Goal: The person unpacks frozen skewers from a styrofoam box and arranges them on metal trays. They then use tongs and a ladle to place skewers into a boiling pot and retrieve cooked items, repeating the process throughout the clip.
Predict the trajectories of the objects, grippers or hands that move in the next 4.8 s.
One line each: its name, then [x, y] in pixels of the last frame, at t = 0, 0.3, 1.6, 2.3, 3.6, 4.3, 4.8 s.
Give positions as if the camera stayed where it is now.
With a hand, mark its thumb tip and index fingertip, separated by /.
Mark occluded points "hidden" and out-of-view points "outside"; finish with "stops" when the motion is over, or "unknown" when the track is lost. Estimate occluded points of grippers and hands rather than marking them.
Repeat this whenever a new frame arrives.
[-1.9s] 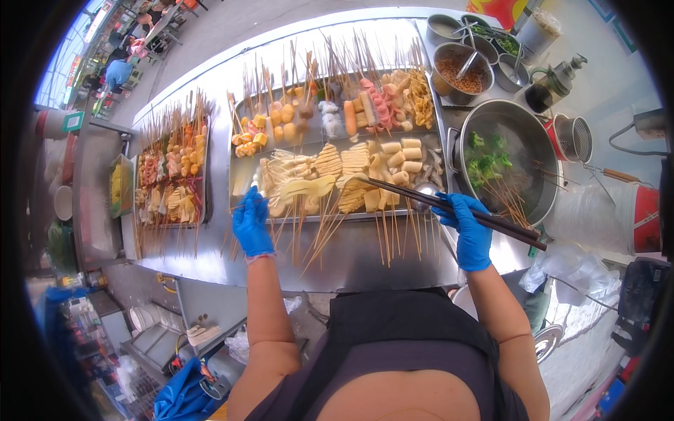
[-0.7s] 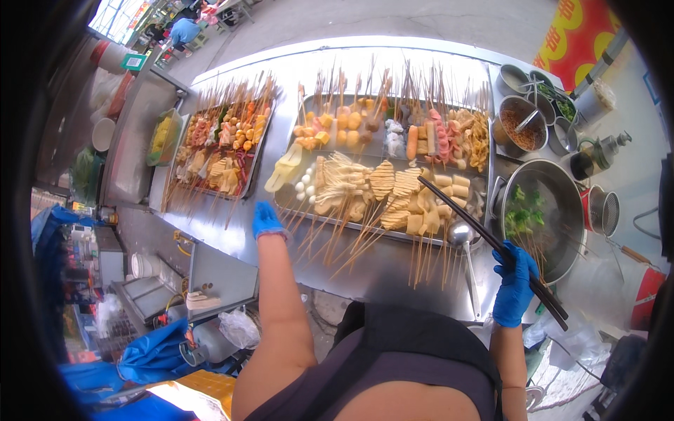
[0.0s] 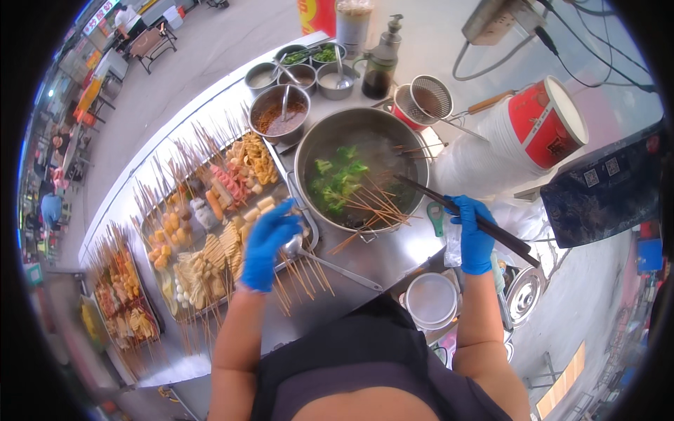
long dark chopsticks: [469, 215] [464, 234] [404, 201] [391, 224] [464, 239] [433, 221] [451, 226]
left hand: [289, 227]/[289, 205] [393, 246]/[407, 216] [351, 233]/[368, 211] [379, 143]/[375, 131] [378, 148]/[385, 136] [375, 163]/[382, 155] [384, 154]/[392, 144]
right hand: [465, 201]/[459, 200] [452, 219]/[447, 216] [393, 190]/[391, 180] [384, 211]/[382, 201] [443, 220]/[442, 210] [418, 209]/[420, 199] [436, 198]/[440, 195]

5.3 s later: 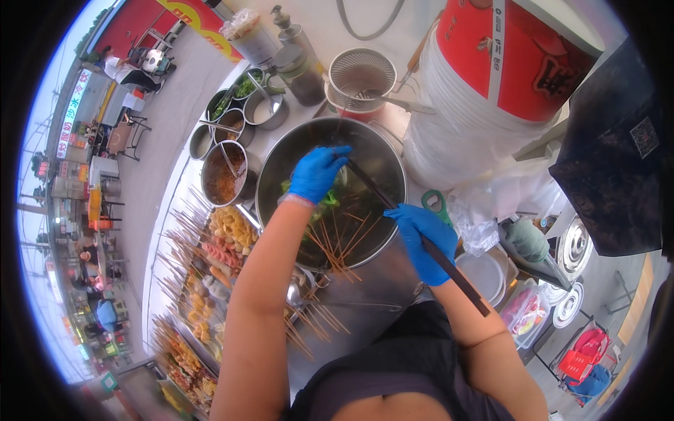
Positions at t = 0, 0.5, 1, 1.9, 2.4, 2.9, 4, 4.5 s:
long dark chopsticks: [417, 232] [458, 246] [453, 251] [466, 236] [454, 217] [419, 192] [396, 179] [374, 177]
large bunch of potato slice skewers: hidden [331, 169] [328, 187] [274, 187] [211, 298] [236, 342] [214, 338] [214, 338]
left hand: [343, 161]/[343, 149] [319, 169]/[326, 152] [315, 187]/[307, 146] [185, 188]/[159, 176] [195, 337]/[191, 328] [257, 383]/[254, 377] [330, 278]/[321, 239] [336, 274]/[330, 238]
right hand: [405, 224]/[402, 217] [466, 245]/[457, 240] [460, 245]/[451, 239] [491, 232]/[478, 229] [493, 210]/[474, 204] [456, 178]/[438, 175] [382, 169]/[377, 166] [362, 170]/[355, 168]

